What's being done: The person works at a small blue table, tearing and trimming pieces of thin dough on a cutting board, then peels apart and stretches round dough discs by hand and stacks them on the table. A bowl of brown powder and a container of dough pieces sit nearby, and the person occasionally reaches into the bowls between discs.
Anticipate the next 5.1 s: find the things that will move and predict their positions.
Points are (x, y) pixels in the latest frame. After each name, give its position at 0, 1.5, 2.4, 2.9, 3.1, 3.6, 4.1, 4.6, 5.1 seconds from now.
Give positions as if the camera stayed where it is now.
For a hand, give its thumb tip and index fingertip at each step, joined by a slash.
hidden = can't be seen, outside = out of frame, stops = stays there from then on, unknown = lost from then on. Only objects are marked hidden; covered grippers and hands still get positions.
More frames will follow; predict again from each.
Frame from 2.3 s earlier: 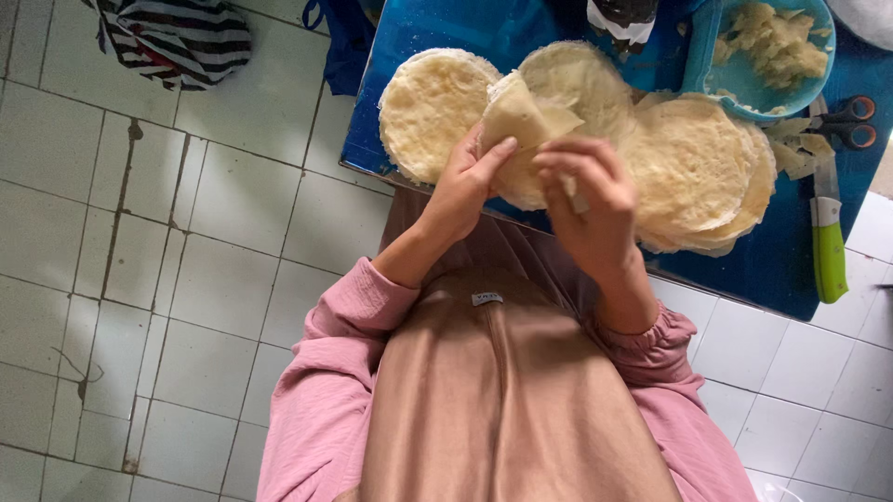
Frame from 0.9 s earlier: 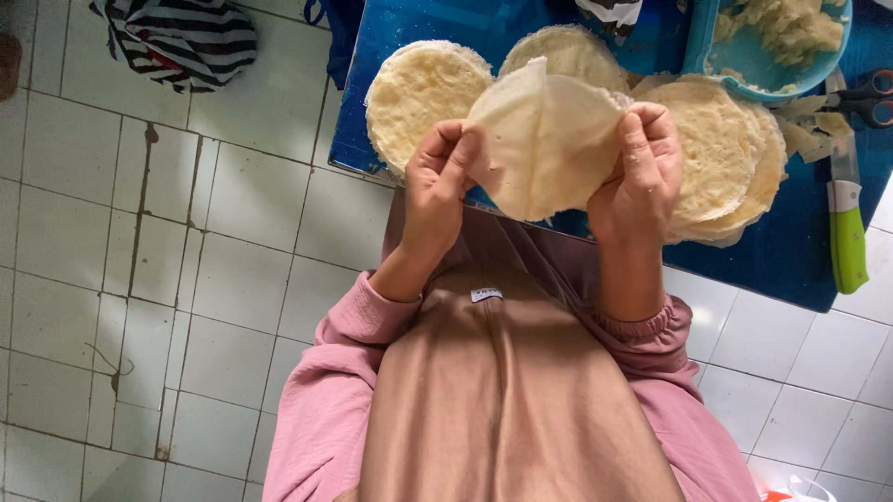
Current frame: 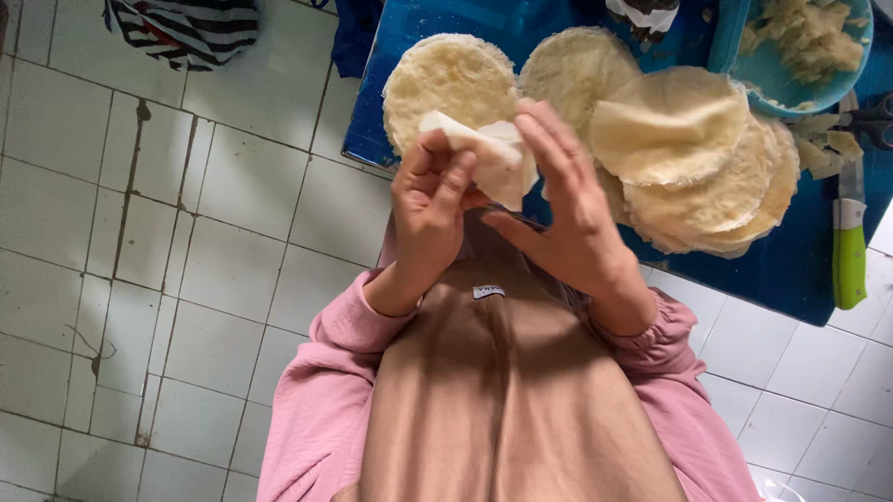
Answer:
thin round dough sheet: (477, 158) (448, 125) stops
thin round dough sheet: (668, 125) (673, 116) (536, 149) (542, 118) (506, 115) (519, 163) (534, 190) (532, 290) (506, 276)
left hand: (466, 155)/(467, 132) (511, 144)/(519, 134) (517, 141)/(537, 124) (477, 120)/(475, 109) (446, 110)/(437, 108) (438, 141)/(517, 104) (452, 144)/(530, 112) (518, 266)/(519, 253) (490, 247)/(494, 236)
right hand: (497, 217)/(528, 133) (616, 155)/(624, 154) (594, 143)/(578, 127) (605, 119)/(619, 118) (567, 119)/(588, 122) (485, 239)/(481, 217) (517, 258)/(519, 242) (573, 273)/(554, 273) (556, 272)/(550, 268)

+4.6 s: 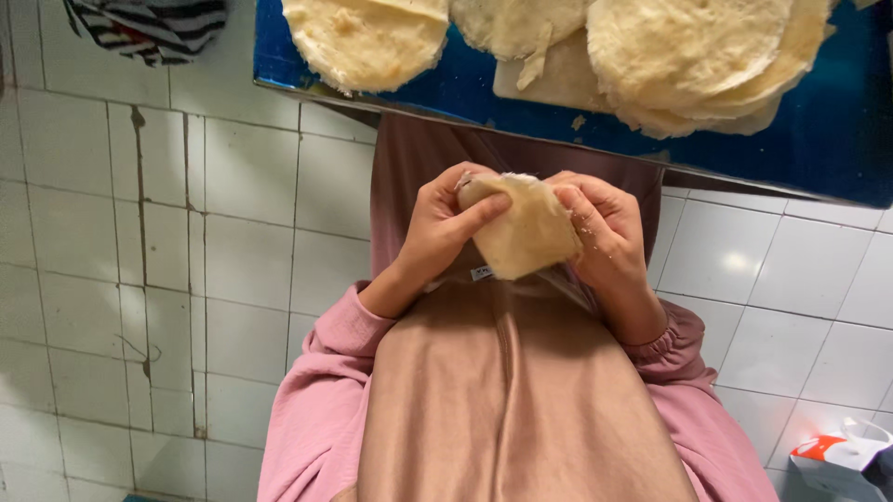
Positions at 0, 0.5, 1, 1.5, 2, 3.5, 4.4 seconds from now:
thin round dough sheet: (520, 223) (492, 212) (520, 216) (511, 218) (505, 195) (495, 165) (503, 116)
left hand: (503, 200)/(503, 185) (470, 184)/(475, 173) (492, 204)/(483, 186) (498, 217)/(502, 214) (498, 215)/(504, 211) (427, 147)/(451, 141) (447, 166)/(453, 150)
right hand: (565, 196)/(544, 201) (554, 204)/(546, 201) (565, 193)/(548, 197) (522, 222)/(520, 209) (522, 216)/(516, 214) (545, 155)/(534, 143) (561, 43)/(558, 40)

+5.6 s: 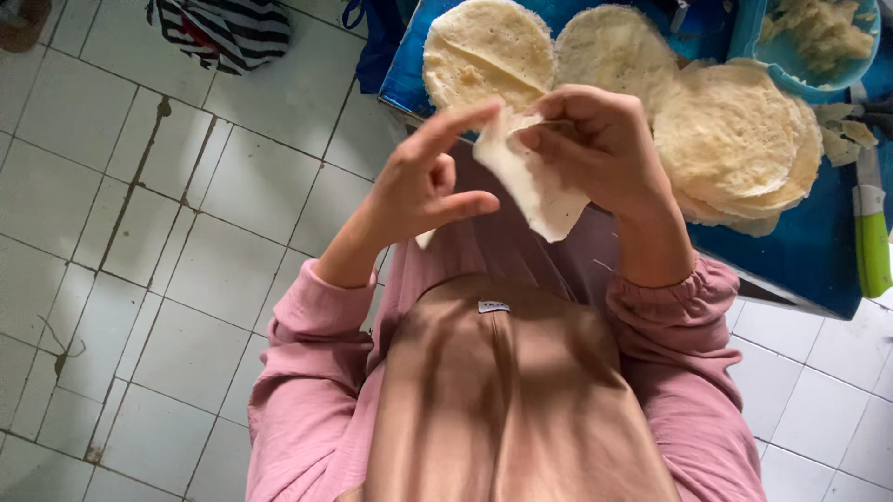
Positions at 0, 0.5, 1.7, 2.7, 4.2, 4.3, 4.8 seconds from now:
thin round dough sheet: (533, 174) (501, 99) (485, 100) hidden hidden hidden hidden
thin round dough sheet: (426, 230) (417, 154) (495, 32) (491, 62) stops
thin round dough sheet: (614, 59) (614, 59) (614, 59) (606, 62) (584, 105) (587, 104) (538, 133)
left hand: (483, 205)/(479, 126) (462, 84)/(457, 73) (468, 28)/(457, 16) (480, 86)/(480, 75) (557, 131)/(555, 127) (531, 117)/(535, 124) (465, 118)/(452, 93)
right hand: (539, 129)/(540, 118) (517, 45)/(522, 40) outside (576, 115)/(585, 111) (615, 116)/(596, 103) (634, 104)/(611, 99) (644, 109)/(625, 107)

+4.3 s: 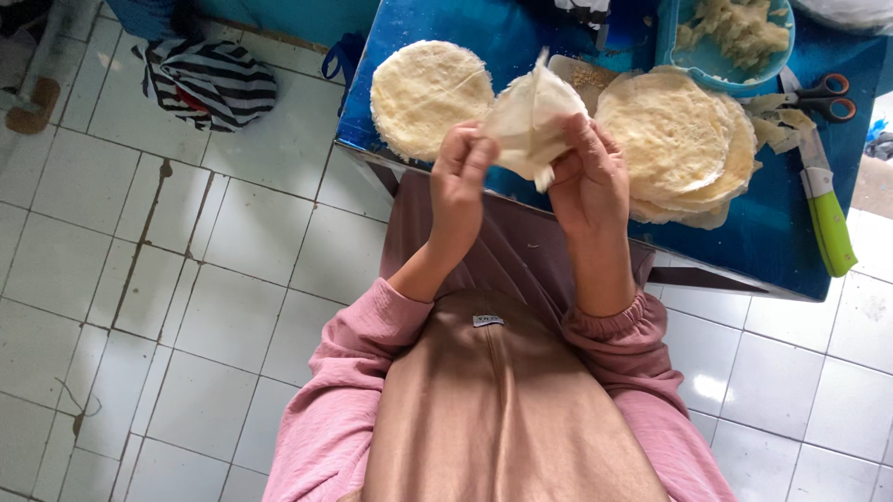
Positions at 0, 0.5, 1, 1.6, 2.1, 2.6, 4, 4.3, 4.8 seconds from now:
thin round dough sheet: (533, 123) (492, 153) (504, 183) (525, 60) (448, 102) (448, 102) hidden hidden hidden
thin round dough sheet: hidden hidden hidden (326, 181) (330, 167) (433, 120) (433, 98) stops
layered round dough sheets: (668, 135) (668, 135) (668, 135) (668, 135) (668, 135) (668, 135) (662, 132) (647, 104) (589, 142)
left hand: (488, 140)/(493, 146) (423, 148)/(409, 127) (480, 178)/(477, 170) (282, 155)/(299, 180) (326, 143)/(319, 154) (419, 76)/(417, 73) (450, 96)/(448, 84) (570, 146)/(581, 124) (546, 177)/(552, 142)
right hand: (581, 117)/(560, 115) (590, 121)/(572, 121) (539, 136)/(529, 132) (565, 24)/outside (441, 183)/(434, 145) (467, 95)/(479, 92) (600, 191)/(619, 167) (625, 138)/(628, 138) (572, 154)/(571, 151)

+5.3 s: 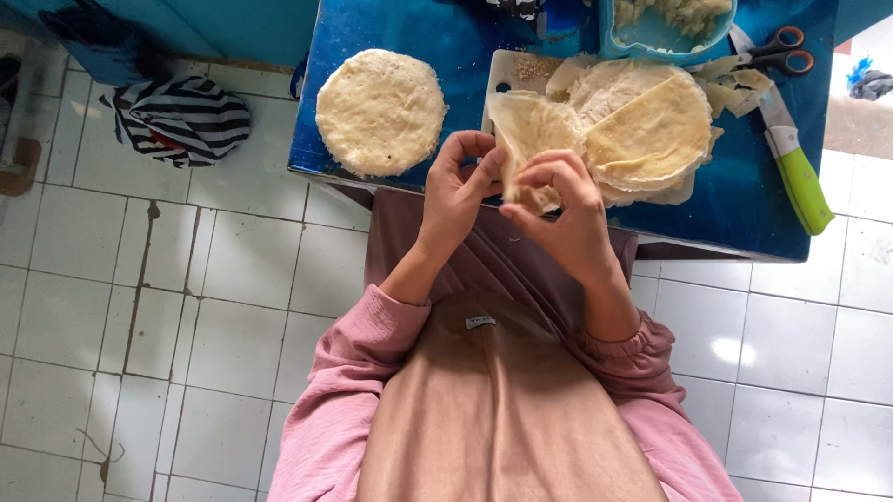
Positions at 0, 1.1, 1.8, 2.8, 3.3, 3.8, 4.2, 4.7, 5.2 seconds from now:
layered round dough sheets: (532, 139) (523, 135) (515, 134) (515, 138) (518, 148) (506, 154) (519, 160) (628, 86) (516, 77)
thin round dough sheet: hidden hidden hidden (463, 143) (461, 162) (436, 168) (434, 171) (315, 151) (388, 134)
left hand: (496, 156)/(495, 147) (508, 189)/(501, 158) (496, 177)/(493, 166) (457, 155)/(473, 145) (456, 160)/(462, 146) (445, 148)/(462, 136) (434, 151)/(455, 136) (315, 143)/(327, 111) (399, 132)/(401, 107)
right hand: (506, 206)/(526, 181) (519, 179)/(511, 179) (503, 186)/(511, 174) (561, 133)/(553, 131) (551, 135)/(535, 125) (540, 157)/(528, 140) (546, 152)/(545, 136) (606, 90)/(621, 78) (434, 100)/(441, 93)

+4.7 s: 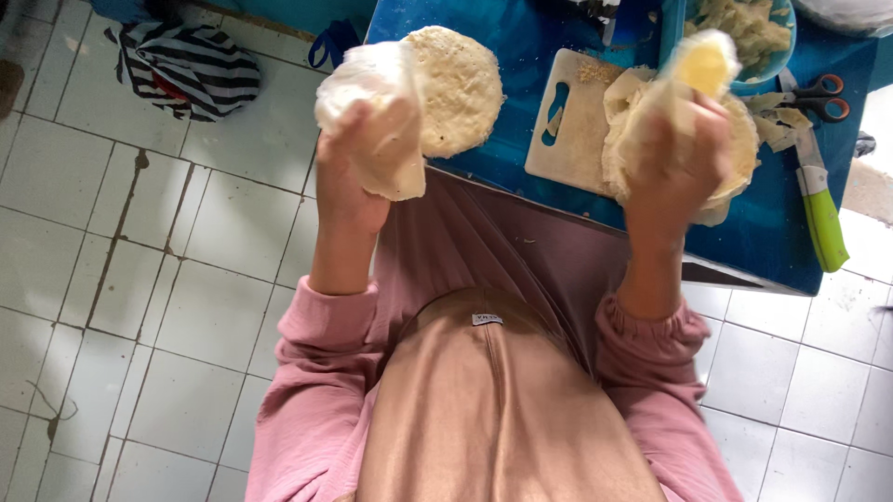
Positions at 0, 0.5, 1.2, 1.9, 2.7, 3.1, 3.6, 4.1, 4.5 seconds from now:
layered round dough sheets: (681, 105) (580, 78) (580, 78) (545, 110) (586, 115) (673, 112) (584, 82) stops
thin round dough sheet: (374, 119) (449, 113) (441, 89) (438, 86) (438, 86) (438, 86) (438, 86) hidden hidden
thin round dough sheet: hidden hidden hidden hidden (509, 121) (378, 84) (465, 140) (445, 94) (446, 95)
left hand: (359, 111)/(373, 81) (441, 115)/(445, 90) (411, 63)/(398, 37) (554, 152)/(541, 128) (452, 113)/(466, 109) (361, 53)/(369, 57) (471, 84)/(468, 66) (431, 32)/(423, 28) (436, 34)/(428, 31)
right hand: (655, 105)/(670, 96) (481, 88)/(488, 83) (491, 55)/(499, 25) (568, 126)/(561, 131) (620, 114)/(603, 104) (698, 100)/(691, 96) (491, 129)/(475, 101) (465, 65)/(475, 70) (473, 69)/(484, 72)

